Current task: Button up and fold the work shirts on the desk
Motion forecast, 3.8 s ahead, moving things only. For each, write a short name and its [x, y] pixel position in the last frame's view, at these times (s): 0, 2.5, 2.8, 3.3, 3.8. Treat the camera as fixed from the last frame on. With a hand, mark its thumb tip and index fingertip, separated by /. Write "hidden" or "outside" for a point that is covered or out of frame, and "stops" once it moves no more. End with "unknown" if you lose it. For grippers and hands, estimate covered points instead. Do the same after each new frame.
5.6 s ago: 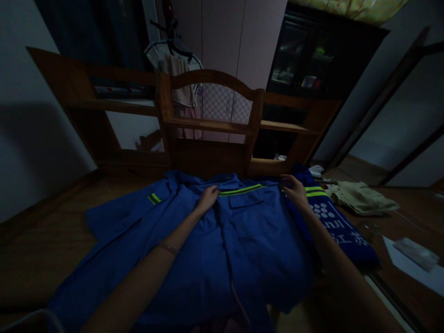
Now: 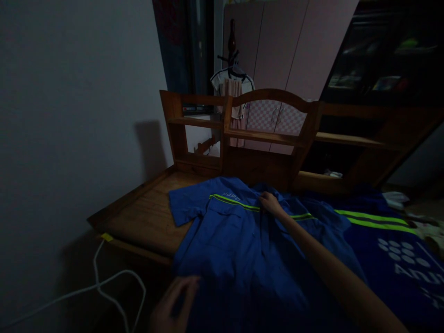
blue button-up work shirt with thin reflective stripe: [255, 254] [255, 258] [255, 255] [251, 247] [252, 243]
right hand: [258, 196]/[259, 200] [268, 185]/[270, 190] [259, 210]/[263, 212] [256, 208]/[259, 198] [256, 214]/[258, 196]

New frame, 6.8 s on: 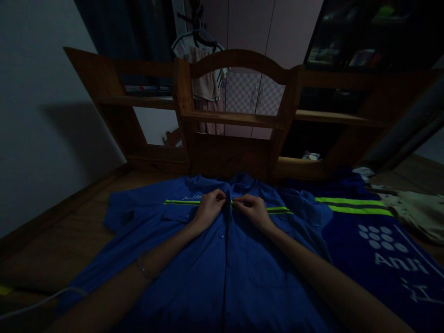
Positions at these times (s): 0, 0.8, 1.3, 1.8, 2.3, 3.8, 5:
right hand: [236, 202]/[233, 201] [231, 204]/[233, 204] [230, 205]/[233, 203] [233, 202]/[233, 203] [231, 206]/[233, 202] [235, 205]/[230, 200] [229, 246]/[225, 246]

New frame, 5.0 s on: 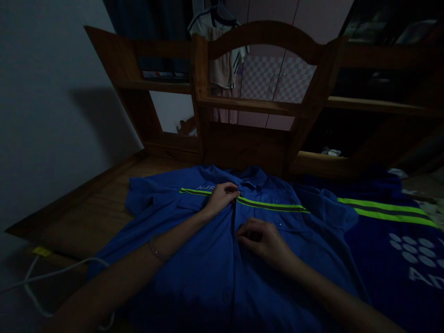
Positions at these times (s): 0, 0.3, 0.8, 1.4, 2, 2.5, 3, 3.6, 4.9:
blue button-up work shirt with thin reflective stripe: [232, 248] [232, 249] [230, 250] [233, 250] [236, 256] [235, 258] [238, 256] [235, 256] [233, 257]
left hand: [242, 193]/[240, 191] [242, 194]/[241, 191] [243, 194]/[240, 192] [241, 193]/[240, 189] [228, 237]/[233, 233] [236, 233]/[237, 236] [243, 233]/[248, 236] [246, 236]/[241, 243] [237, 233]/[235, 237]
right hand: [242, 240]/[238, 239] [241, 244]/[238, 242] [236, 253]/[236, 236] [246, 234]/[235, 229] [249, 229]/[241, 226] [248, 235]/[240, 231] [249, 235]/[248, 230] [242, 242]/[244, 235] [242, 240]/[241, 229]

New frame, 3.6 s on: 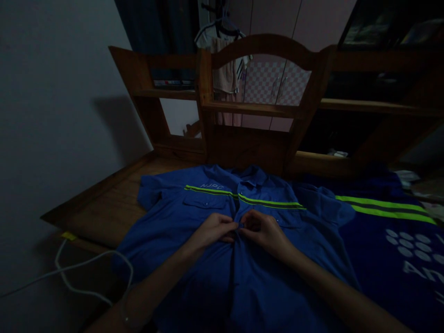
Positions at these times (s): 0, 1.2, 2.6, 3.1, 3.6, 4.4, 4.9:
left hand: [244, 225]/[239, 232] [236, 222]/[234, 226] [239, 228]/[239, 224] [240, 243]/[235, 246] [154, 252]/[154, 242] [205, 205]/[206, 191] [222, 225]/[223, 206]
right hand: [240, 231]/[242, 224] [239, 228]/[239, 219] [243, 226]/[237, 222] [245, 219]/[243, 220] [335, 247]/[348, 251] [325, 203]/[328, 201] [300, 221]/[298, 207]

